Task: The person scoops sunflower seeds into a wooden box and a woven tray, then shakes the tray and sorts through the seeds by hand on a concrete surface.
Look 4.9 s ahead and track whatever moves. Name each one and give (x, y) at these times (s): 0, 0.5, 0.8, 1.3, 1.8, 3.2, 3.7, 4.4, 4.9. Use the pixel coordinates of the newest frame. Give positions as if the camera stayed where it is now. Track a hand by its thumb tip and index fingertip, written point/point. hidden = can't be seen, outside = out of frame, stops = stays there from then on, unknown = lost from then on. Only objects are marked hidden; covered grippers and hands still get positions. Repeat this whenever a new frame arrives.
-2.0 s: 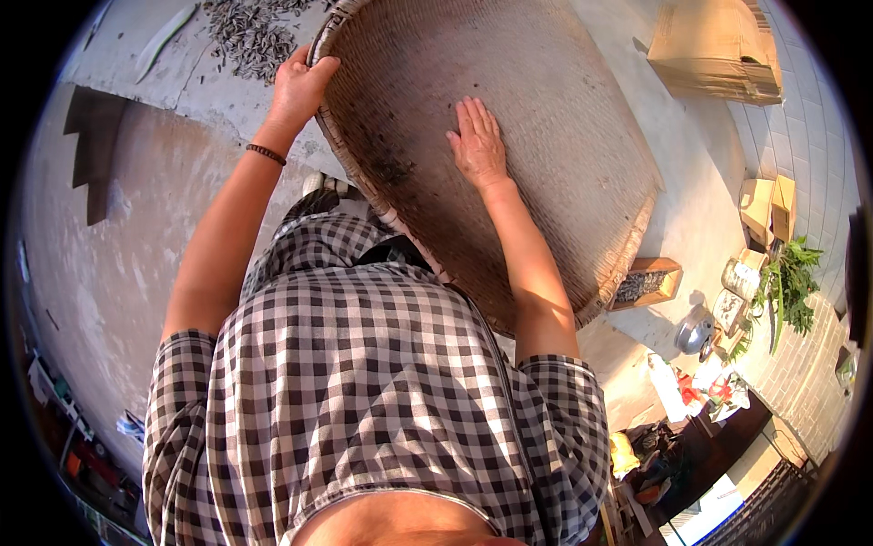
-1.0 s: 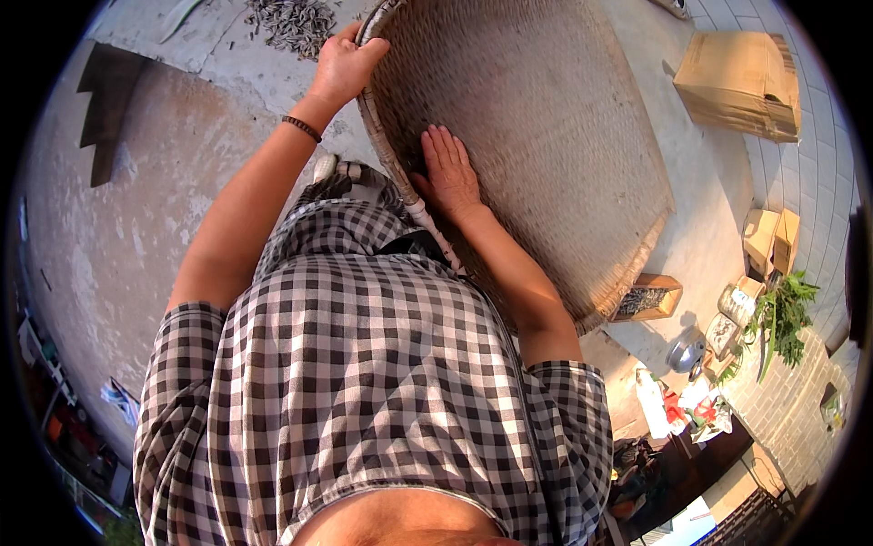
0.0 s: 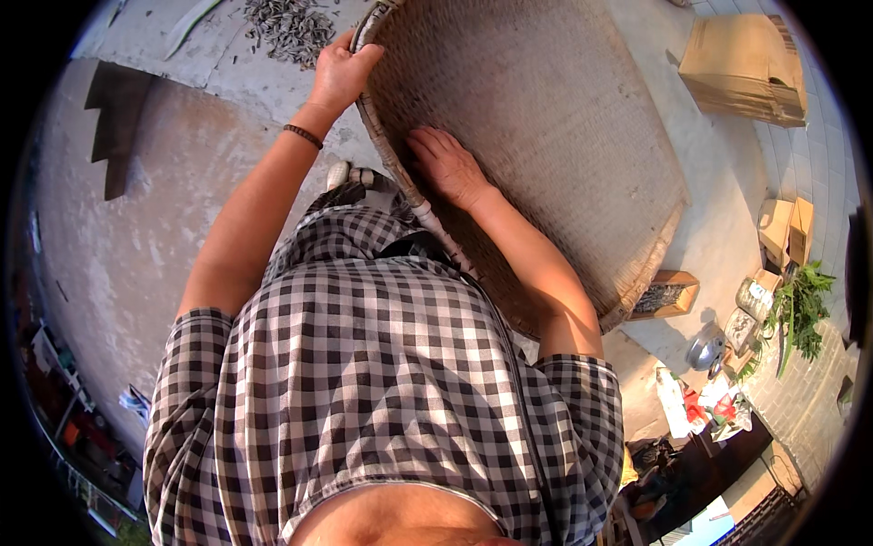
left hand: (375, 49)/(373, 40) (375, 51)/(373, 43) (377, 48)/(376, 45) (379, 48)/(376, 43) (383, 49)/(380, 38) (390, 49)/(385, 36) (390, 46)/(384, 35) (396, 48)/(392, 41) (384, 45)/(382, 41)
right hand: (415, 159)/(407, 134) (419, 155)/(412, 130) (418, 151)/(415, 122) (416, 156)/(408, 136) (435, 175)/(432, 142) (435, 167)/(425, 153) (428, 162)/(427, 158) (436, 159)/(431, 147) (572, 197)/(571, 190)

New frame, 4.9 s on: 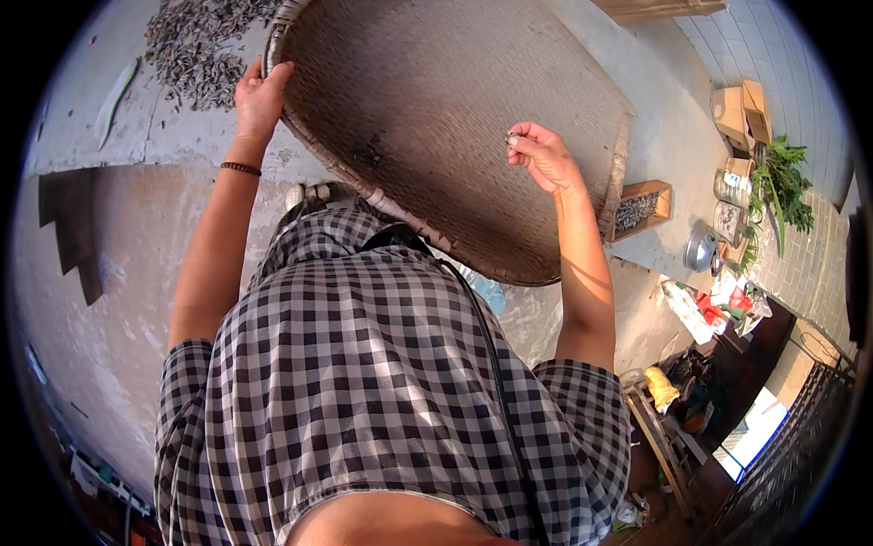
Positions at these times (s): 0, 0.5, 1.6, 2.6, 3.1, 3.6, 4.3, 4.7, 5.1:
woven winnowing tray: (453, 120) (434, 121) (452, 128) (460, 118) (461, 117) (460, 115) (458, 116) (451, 130) (427, 129)
left hand: (286, 63)/(285, 60) (247, 66)/(250, 64) (290, 63)/(290, 62) (306, 58)/(301, 53) (306, 59)/(301, 55) (303, 59)/(298, 55) (299, 61)/(298, 63) (280, 62)/(280, 60) (243, 66)/(246, 64)
right hand: (513, 140)/(510, 134) (623, 212)/(625, 209) (406, 175)/(404, 154) (397, 159)/(392, 131) (378, 150)/(365, 139) (373, 148)/(363, 145) (368, 150)/(364, 144) (515, 132)/(514, 127) (623, 204)/(624, 202)

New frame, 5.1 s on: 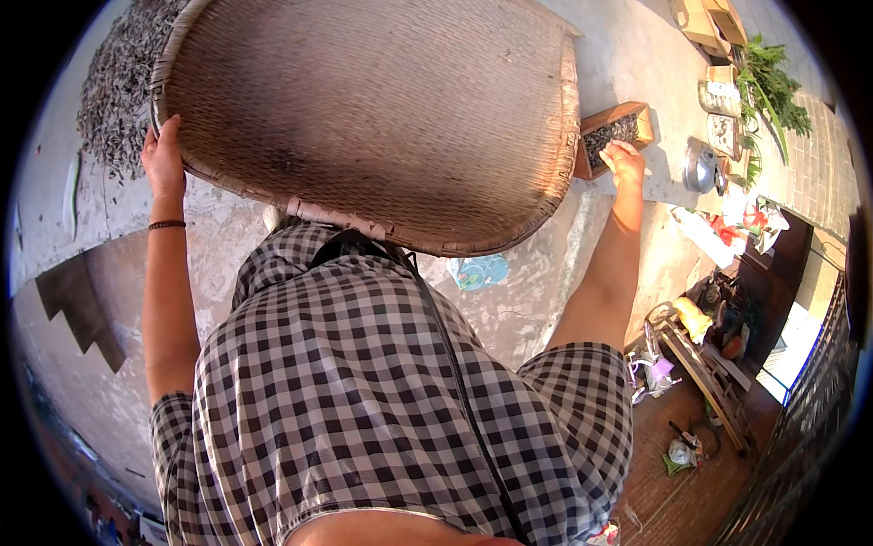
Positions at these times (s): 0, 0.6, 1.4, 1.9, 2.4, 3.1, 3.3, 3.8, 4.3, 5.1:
woven winnowing tray: (371, 115) (371, 123) (396, 100) (400, 95) (402, 92) (402, 92) (396, 90) (391, 74) (405, 77) (391, 88)
left hand: (171, 118)/(176, 114) (179, 114)/(182, 114) (220, 93)/(221, 92) (227, 86)/(226, 84) (229, 87)/(226, 83) (229, 89)/(228, 85) (229, 87)/(227, 82) (229, 89)/(228, 80) (216, 99)/(218, 93) (191, 105)/(194, 104)
right hand: (606, 140)/(608, 137) (525, 103)/(528, 102) (357, 157)/(358, 152) (336, 158)/(315, 147) (354, 156)/(336, 146) (344, 153)/(330, 152) (342, 155)/(330, 155) (339, 154)/(334, 153) (396, 121)/(395, 119) (608, 164)/(608, 169)

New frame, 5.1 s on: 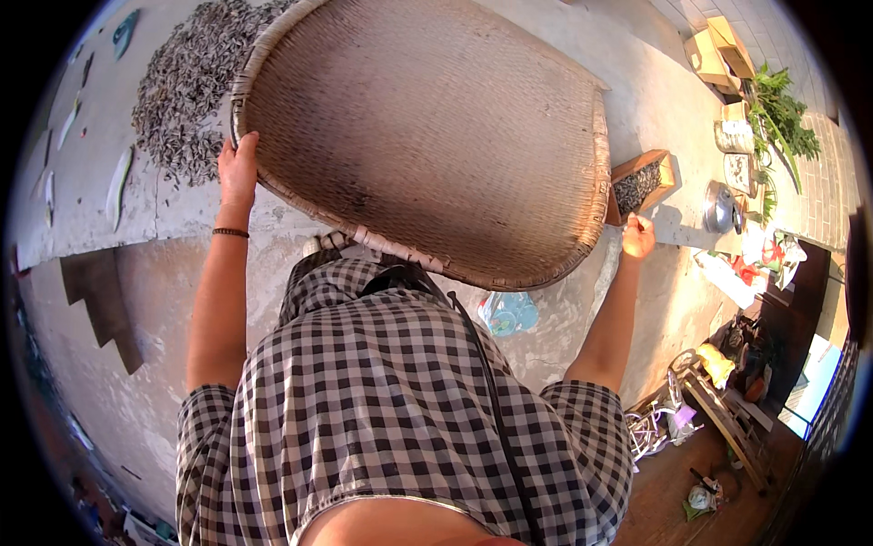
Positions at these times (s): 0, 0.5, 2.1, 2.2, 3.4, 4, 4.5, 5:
woven winnowing tray: (426, 139) (497, 117) (516, 177) (535, 172) (539, 212) (547, 219) (539, 233) (532, 236)
pile of sunflower seeds: (191, 85) (191, 85) (191, 85) (191, 85) (252, 34) outside (301, 8) outside
left hand: (243, 138)/(244, 137) (398, 210)/(388, 199) (332, 219)/(339, 226) (310, 210)/(314, 211) (320, 92)/(321, 78) (288, 63)/(291, 51) (350, 59)/(357, 53) (331, 26)/(336, 18)
right hand: (623, 206)/(623, 211) (528, 275)/(511, 267) (638, 283)/(638, 283) (638, 286)/(638, 281) (648, 347)/(648, 329) (650, 355)/(651, 338) (650, 373)/(655, 350) (647, 376)/(653, 355)

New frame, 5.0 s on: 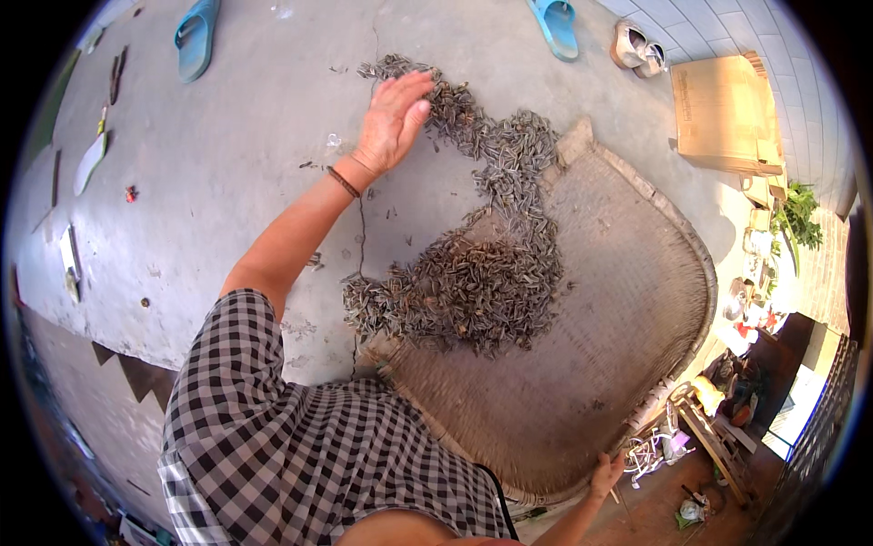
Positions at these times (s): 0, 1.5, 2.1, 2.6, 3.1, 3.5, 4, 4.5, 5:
woven winnowing tray: (552, 317) (550, 327) (547, 317) (550, 310) (552, 297) (560, 295) (566, 296) (543, 280) (553, 301)
pile of sunflower seeds: (475, 253) (482, 262) (501, 280) (497, 288) (495, 305) (494, 299) (498, 283) (509, 296) (523, 257)
left hand: (431, 114)/(435, 96) (551, 158)/(548, 157) (537, 232)/(543, 215) (497, 240)/(500, 225) (424, 273)/(418, 239) (349, 243)/(320, 220) (462, 231)/(464, 214) (418, 269)/(415, 246) (405, 268)/(412, 266)
right hand: (602, 454)/(613, 439) (588, 470)/(600, 455) (585, 450)/(592, 435) (588, 439)/(593, 425) (596, 419)/(598, 407) (607, 417)/(610, 405) (610, 422)/(616, 409) (577, 399)/(582, 387) (567, 391)/(571, 380)

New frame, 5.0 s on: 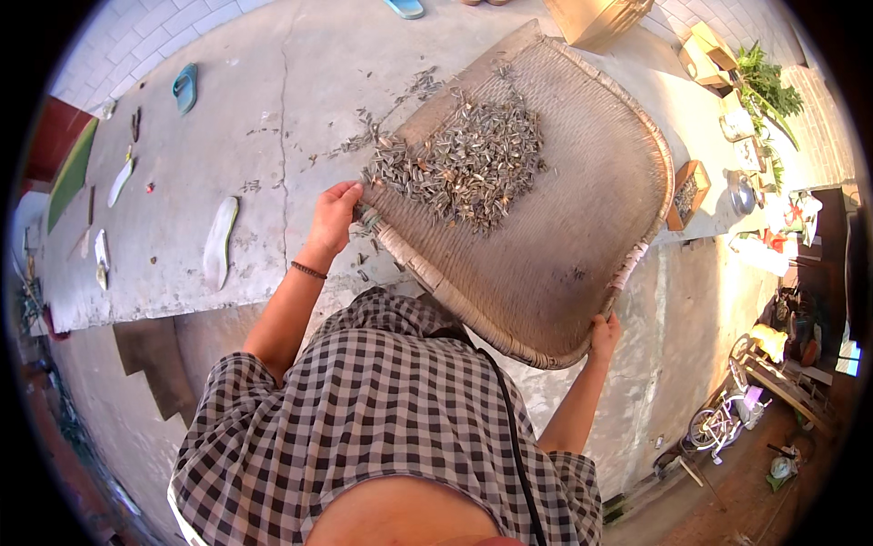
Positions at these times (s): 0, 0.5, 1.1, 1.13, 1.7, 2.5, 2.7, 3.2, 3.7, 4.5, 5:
woven winnowing tray: (521, 198) (513, 185) (533, 196) (532, 196) (528, 192) (542, 200) (547, 192) (551, 194) (550, 199) (552, 197) (522, 180)
pile of sunflower seeds: (467, 158) (508, 194) (522, 215) (521, 216) (528, 216) (543, 225) (547, 221) (550, 225) (549, 227) (553, 228) (524, 211)
left hand: (361, 187)/(369, 188) (354, 162)/(363, 161) (391, 209)/(401, 210) (389, 209)/(400, 209) (401, 239)/(416, 224) (382, 174)/(392, 152) (402, 227)/(417, 205) (405, 148)/(412, 128) (274, 190)/(252, 180) (278, 131)/(260, 123) (313, 120)/(304, 109)
right hand: (596, 318)/(597, 306) (600, 295)/(601, 287) (497, 316)/(504, 287) (499, 315)/(506, 288) (526, 311)/(534, 290) (530, 340)/(536, 322) (528, 337)/(534, 316) (531, 343)/(537, 315) (535, 338)/(540, 314) (538, 338)/(544, 314) (477, 296)/(493, 253)

